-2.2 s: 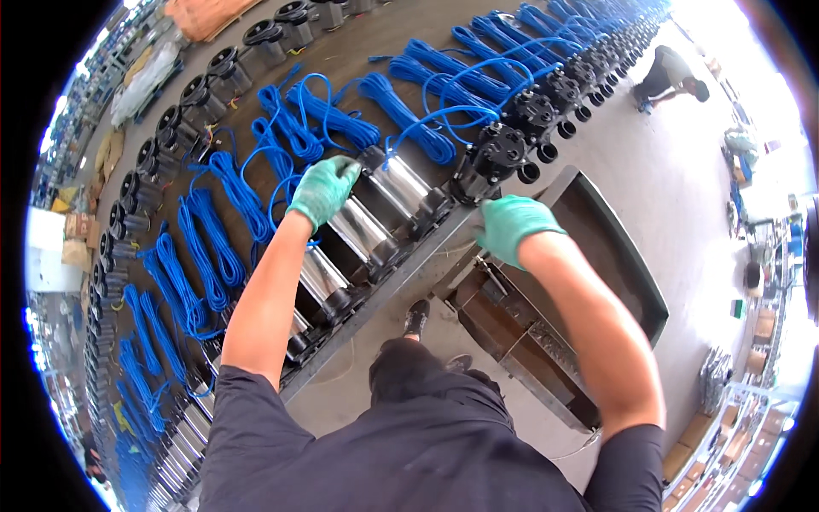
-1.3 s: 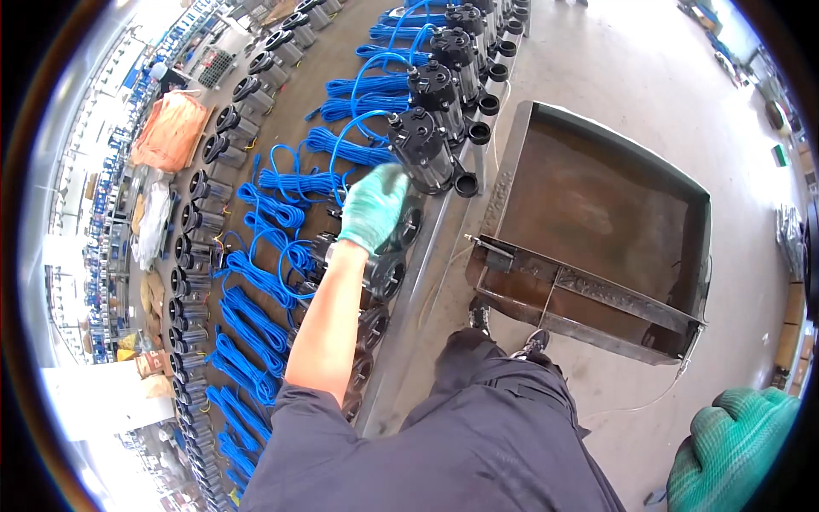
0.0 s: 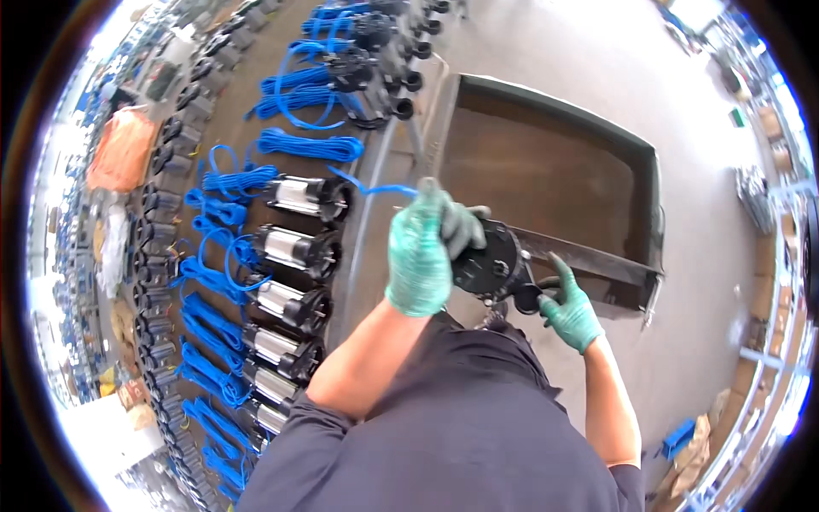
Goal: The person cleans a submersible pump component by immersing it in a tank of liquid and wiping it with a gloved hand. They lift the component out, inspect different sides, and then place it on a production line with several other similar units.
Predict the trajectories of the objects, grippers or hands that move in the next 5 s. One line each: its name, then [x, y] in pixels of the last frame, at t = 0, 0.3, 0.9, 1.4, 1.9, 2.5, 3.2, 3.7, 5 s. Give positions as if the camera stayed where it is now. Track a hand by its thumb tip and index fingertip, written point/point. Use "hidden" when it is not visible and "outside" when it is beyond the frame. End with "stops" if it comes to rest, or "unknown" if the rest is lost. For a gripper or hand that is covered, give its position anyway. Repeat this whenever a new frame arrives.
steel and black submersible pump with blue cable: [493, 262] [505, 269] [522, 268] stops
metal tube valve fitting: hidden hidden hidden [654, 295] [644, 292] [590, 296] [579, 285] stops
left hand: [429, 175]/[445, 235] [438, 192]/[450, 236] [445, 234]/[444, 254] [485, 271]/[464, 249] stops
right hand: [540, 301]/[549, 255] [546, 296]/[549, 275] [568, 268]/[575, 260] [615, 303]/[629, 299] [632, 302]/[644, 302] [596, 307]/[593, 298] [588, 278]/[579, 290] [596, 272]/[581, 278] [587, 271]/[578, 299]

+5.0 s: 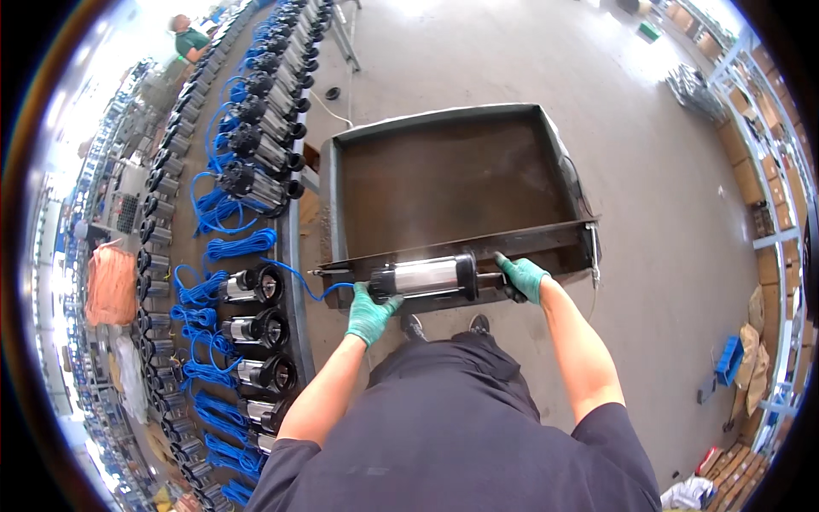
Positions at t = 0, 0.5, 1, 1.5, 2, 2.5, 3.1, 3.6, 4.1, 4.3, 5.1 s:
metal air nozzle with hose: [595, 252] [595, 252] [595, 252] [595, 252] [595, 252] [595, 255] [556, 292] [526, 299] [525, 299] [525, 299] [597, 255]
right hand: [496, 256]/[503, 285] [504, 264]/[500, 267] [497, 271]/[497, 268] [506, 278]/[500, 257] [492, 268]/[492, 270] [584, 263]/[602, 260] [538, 253]/[537, 252] [516, 261]/[510, 266] [514, 261]/[510, 267] [515, 262]/[510, 268] [590, 224]/[597, 226]

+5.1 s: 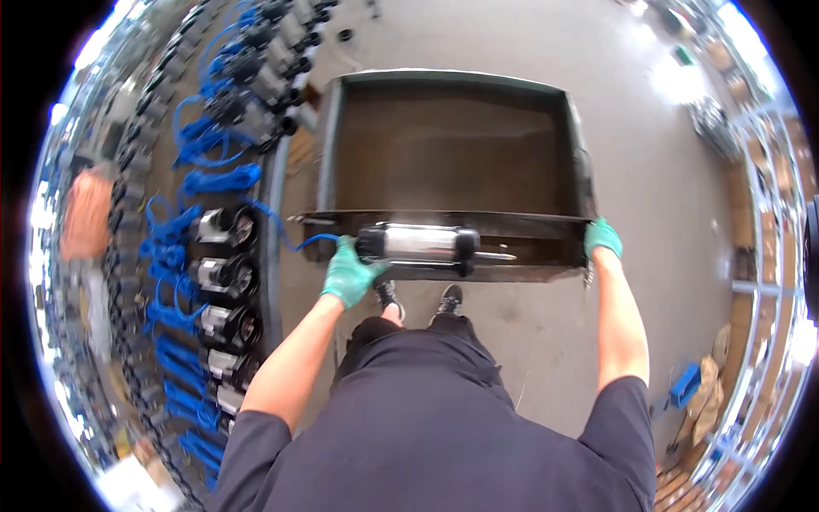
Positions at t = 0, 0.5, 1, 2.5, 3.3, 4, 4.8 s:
steel and black submersible pump with blue cable: [418, 244] [425, 247] [430, 245] [440, 252] [438, 251] [434, 252] [425, 250]
metal tube valve fitting: [311, 220] [313, 223] [312, 231] [342, 250] stops
left hand: [387, 264]/[360, 245] [304, 216]/[301, 223] [307, 230]/[307, 236] [336, 253]/[342, 243] [338, 261]/[342, 238] [337, 263]/[340, 245] [336, 252]/[325, 241]
right hand: [590, 224]/[597, 227] [458, 210]/[466, 207] [452, 216]/[460, 217] [466, 239]/[466, 235] [464, 237]/[464, 234] [460, 237]/[461, 239] [453, 236]/[455, 236]

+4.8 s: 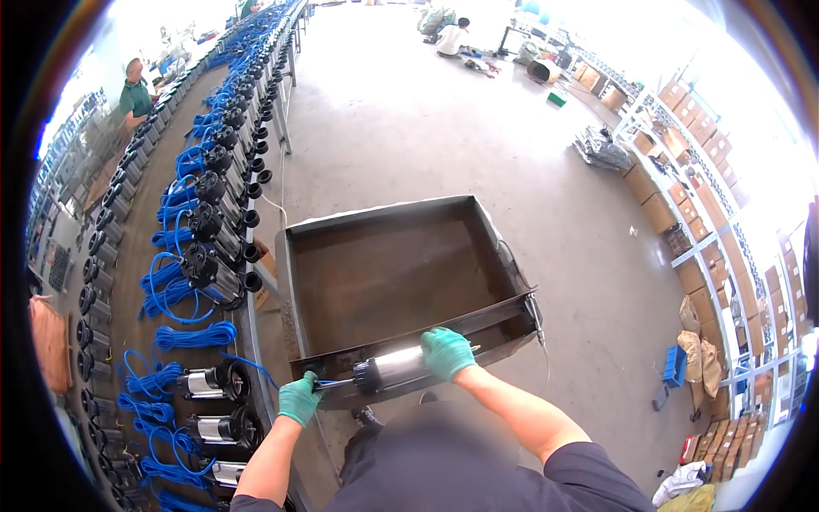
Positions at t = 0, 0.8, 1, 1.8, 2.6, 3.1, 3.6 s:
left hand: [325, 389]/[312, 381] [325, 388]/[325, 383] [327, 389]/[326, 383] [325, 393]/[316, 389] [324, 391]/[319, 387] [319, 389]/[310, 386] [315, 403]/[304, 390]
right hand: [425, 347]/[426, 346] [426, 347]/[429, 348] [426, 346]/[428, 348] [423, 348]/[426, 345] [426, 345]/[424, 347] [421, 346]/[420, 342] [526, 329]/[525, 335]

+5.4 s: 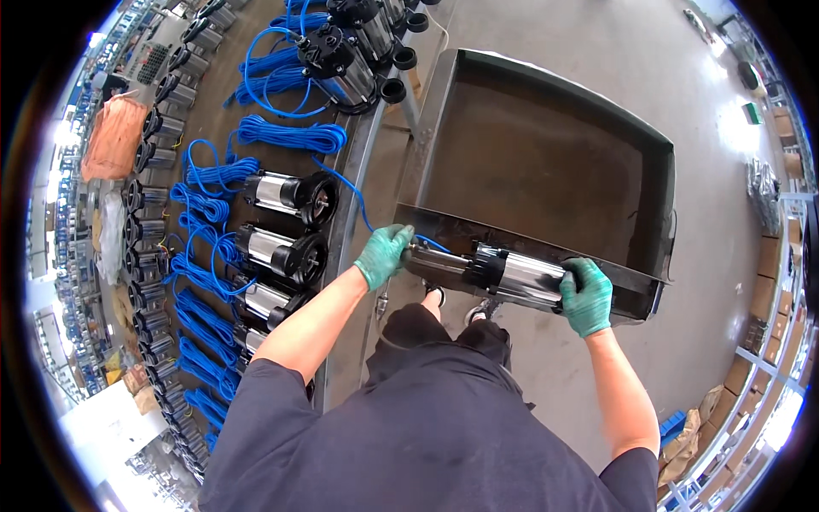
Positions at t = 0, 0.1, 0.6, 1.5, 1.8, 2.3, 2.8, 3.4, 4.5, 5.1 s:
steel and black submersible pump with blue cable: [527, 279] [527, 280] [526, 278] [523, 277] [523, 277] [528, 277] [606, 233] [559, 200] [537, 188] [537, 188]
metal tube valve fitting: [442, 255] [442, 255] [442, 255] [427, 250] [426, 242] [439, 250] [512, 170] stops
metal air nozzle with hose: [390, 279] [388, 279] [391, 279] [647, 314] [645, 300] [651, 304] stops
left hand: [410, 227]/[413, 244] [411, 227]/[413, 244] [407, 225]/[410, 241] [401, 233]/[404, 217] [389, 249]/[396, 219] [407, 249]/[411, 233] [427, 210]/[417, 205] [477, 200]/[474, 196] [468, 194]/[459, 193] [464, 193]/[454, 188]
right hand: [569, 273]/[567, 265] [569, 275]/[566, 266] [566, 275]/[564, 267] [635, 333]/[640, 333] [636, 316]/[643, 316] [566, 288]/[568, 278] [658, 249]/[655, 241] [589, 203]/[594, 193] [635, 238]/[636, 240] [632, 235]/[631, 245]

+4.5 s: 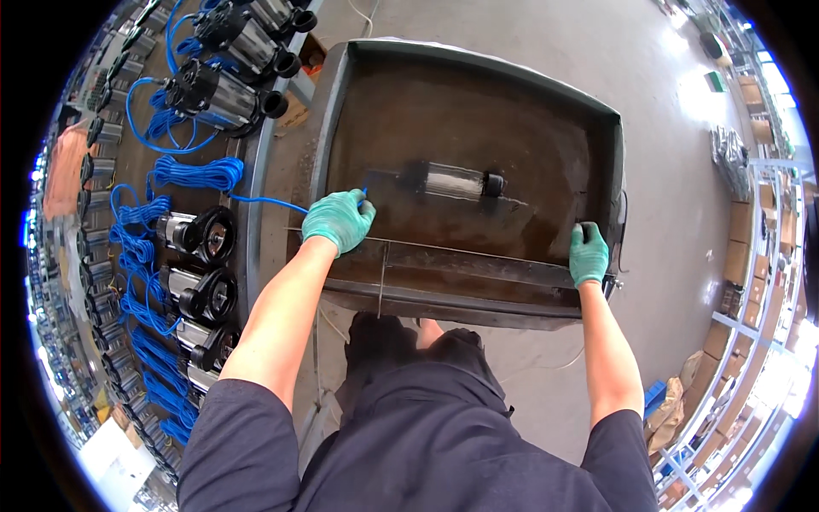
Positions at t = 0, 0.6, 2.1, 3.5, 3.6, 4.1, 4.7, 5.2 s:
left hand: [366, 203]/[360, 200] [361, 201]/[354, 196] [359, 202]/[352, 198] [360, 202]/[353, 197] [360, 203]/[353, 196] [360, 202]/[354, 193] [375, 186]/[376, 175] [476, 176]/[473, 172]

